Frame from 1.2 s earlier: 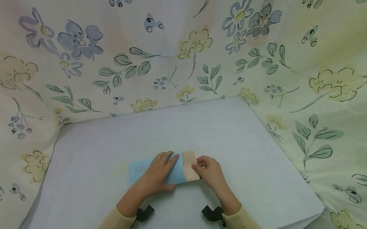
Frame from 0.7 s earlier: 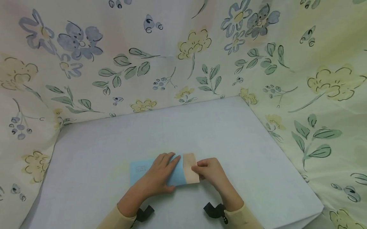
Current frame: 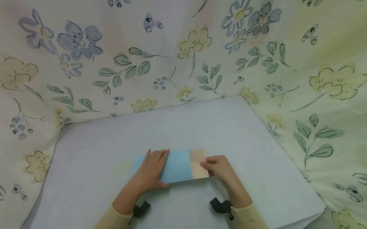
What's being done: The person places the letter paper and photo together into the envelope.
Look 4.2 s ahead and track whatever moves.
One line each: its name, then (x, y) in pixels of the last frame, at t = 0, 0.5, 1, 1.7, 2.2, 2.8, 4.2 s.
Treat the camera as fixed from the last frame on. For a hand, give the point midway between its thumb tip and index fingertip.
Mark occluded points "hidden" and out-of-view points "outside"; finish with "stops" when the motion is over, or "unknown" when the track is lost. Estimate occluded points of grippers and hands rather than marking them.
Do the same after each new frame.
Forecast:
light blue envelope: (165, 168) (165, 168) (166, 168) (167, 167) (170, 169) (172, 170) (173, 172)
left hand: (169, 169) (169, 169) (169, 169) (169, 168) (173, 170) (175, 172) (176, 173)
right hand: (200, 165) (199, 166) (199, 169) (203, 165) (196, 170) (194, 173) (196, 174)

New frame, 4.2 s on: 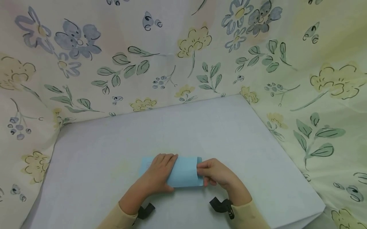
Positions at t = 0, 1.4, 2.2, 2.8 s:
light blue envelope: (173, 172) (163, 171) (161, 173) hidden
left hand: (176, 173) (156, 173) (151, 173) unknown
right hand: (196, 174) (209, 170) (207, 172) unknown

